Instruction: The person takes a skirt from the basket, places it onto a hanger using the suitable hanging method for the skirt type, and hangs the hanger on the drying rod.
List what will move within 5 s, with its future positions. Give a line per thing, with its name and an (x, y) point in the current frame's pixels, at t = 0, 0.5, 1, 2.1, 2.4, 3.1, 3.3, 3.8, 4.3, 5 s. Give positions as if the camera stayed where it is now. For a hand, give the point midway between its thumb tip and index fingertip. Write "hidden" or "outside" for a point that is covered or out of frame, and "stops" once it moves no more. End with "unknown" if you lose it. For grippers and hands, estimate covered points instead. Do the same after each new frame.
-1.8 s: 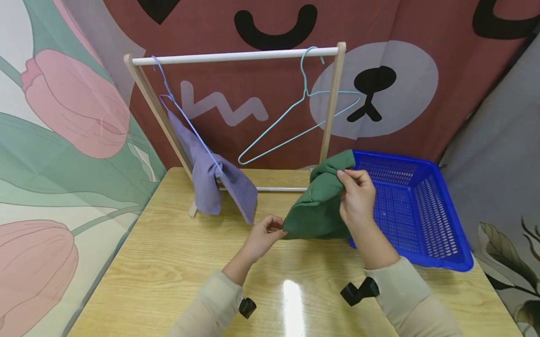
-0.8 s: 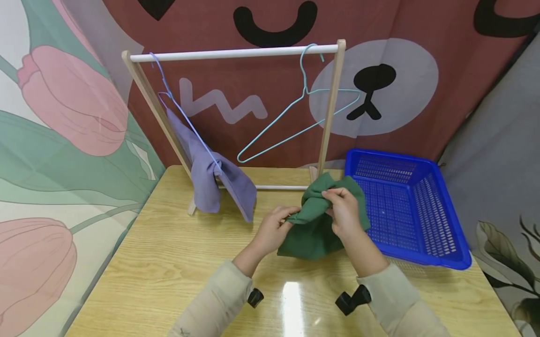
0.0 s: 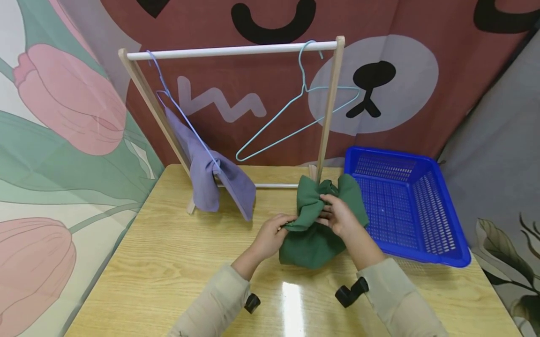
green skirt: (316, 230) (311, 233) (308, 232) (305, 235) (303, 235) (296, 230) (291, 230) (290, 239) (288, 245) (283, 251)
left hand: (298, 222) (291, 226) (280, 233) (261, 239) (258, 236) (243, 225) (237, 222) (243, 229) (232, 234) (232, 252)
right hand: (323, 198) (318, 206) (313, 211) (366, 218) (357, 212) (348, 205) (341, 210) (326, 236) (322, 259) (339, 261)

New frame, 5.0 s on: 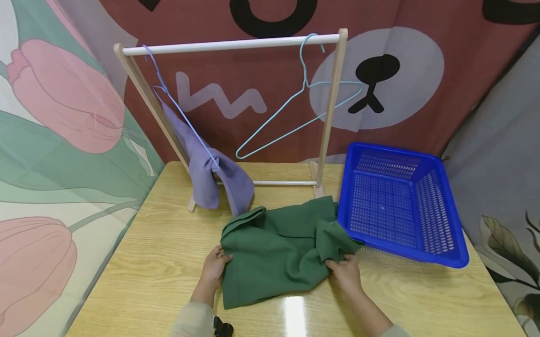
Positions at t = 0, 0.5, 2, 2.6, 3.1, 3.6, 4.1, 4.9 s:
green skirt: (284, 249) (286, 250) (286, 255) (286, 261) (283, 261) (284, 261) (286, 261) (288, 253)
blue plastic basket: (401, 203) (401, 203) (401, 203) (401, 203) (400, 203) (408, 201) (412, 199) (412, 199)
left hand: (232, 251) (230, 253) (238, 223) (257, 218) (246, 204) (242, 198) (234, 196) (231, 186)
right hand: (340, 259) (355, 251) (330, 237) (316, 233) (326, 232) (336, 228) (344, 217) (348, 180)

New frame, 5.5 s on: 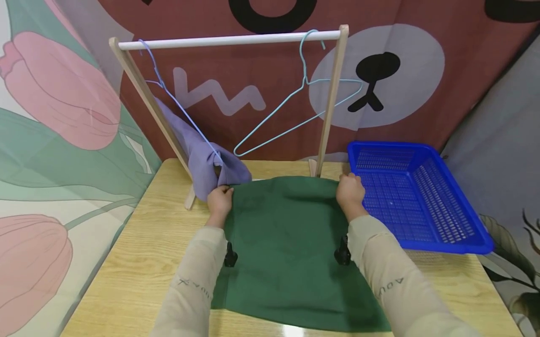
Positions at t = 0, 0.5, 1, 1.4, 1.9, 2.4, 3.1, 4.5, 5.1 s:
left hand: (234, 187) (233, 192) (230, 199) (232, 217) (240, 203) (230, 170) (236, 143) (271, 153) (268, 148)
right hand: (346, 181) (337, 187) (329, 212) (333, 225) (305, 258) (280, 276) (256, 288) (258, 272) (265, 258)

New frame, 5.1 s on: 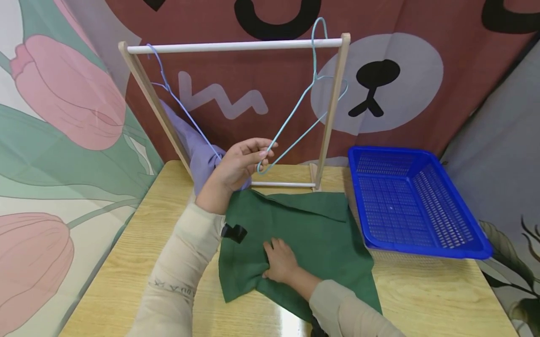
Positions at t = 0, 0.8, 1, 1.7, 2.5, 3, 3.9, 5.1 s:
green skirt: (299, 251) (301, 246) (302, 246) (304, 246) (307, 243) (308, 243) (310, 239) (314, 239)
light turquoise wire hanger: (309, 107) (297, 130) (288, 134) (264, 168) (251, 186) (248, 192) (237, 203) (235, 210)
left hand: (271, 150) (259, 184) (252, 190) (242, 222) (240, 239) (240, 243) (234, 253) (230, 259)
right hand: (266, 260) (269, 254) (269, 252) (271, 251) (276, 249) (283, 249) (286, 245) (300, 221)

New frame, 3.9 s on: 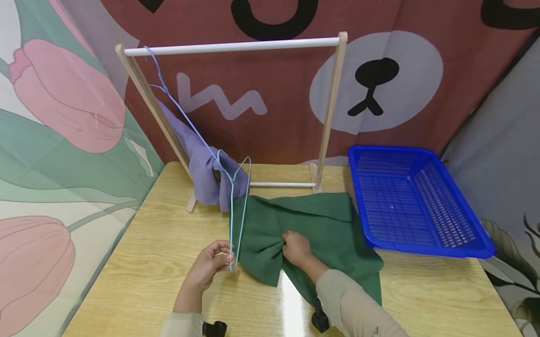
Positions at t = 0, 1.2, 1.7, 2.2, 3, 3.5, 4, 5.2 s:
light turquoise wire hanger: (237, 204) (235, 210) (238, 215) (243, 217) (252, 219) (261, 221) stops
left hand: (234, 254) (230, 260) (234, 263) (240, 267) (251, 270) (259, 270) (260, 268) (262, 262)
right hand: (287, 245) (300, 221) (307, 215) (315, 207) (320, 200) (314, 204) (307, 212) (293, 228)

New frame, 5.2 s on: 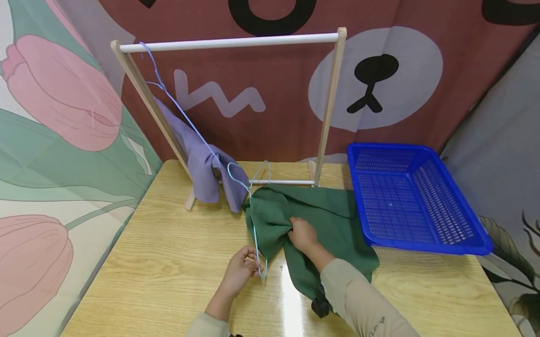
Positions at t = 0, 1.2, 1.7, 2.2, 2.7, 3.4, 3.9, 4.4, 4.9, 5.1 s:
green skirt: (312, 236) (313, 236) (311, 236) (311, 236) (312, 239) (305, 244) (305, 244) (302, 247) stops
light turquoise wire hanger: (256, 217) (262, 213) (266, 213) (278, 215) (283, 218) (284, 222) (284, 224) (282, 226) (282, 229) (283, 231)
left hand: (261, 260) (269, 261) (271, 263) (278, 268) (280, 272) (280, 278) (275, 280) (247, 272) (238, 257) (241, 253)
right hand: (291, 226) (282, 223) (278, 226) (281, 230) (283, 231) (290, 217) (291, 212) (289, 210) (289, 212) (290, 215)

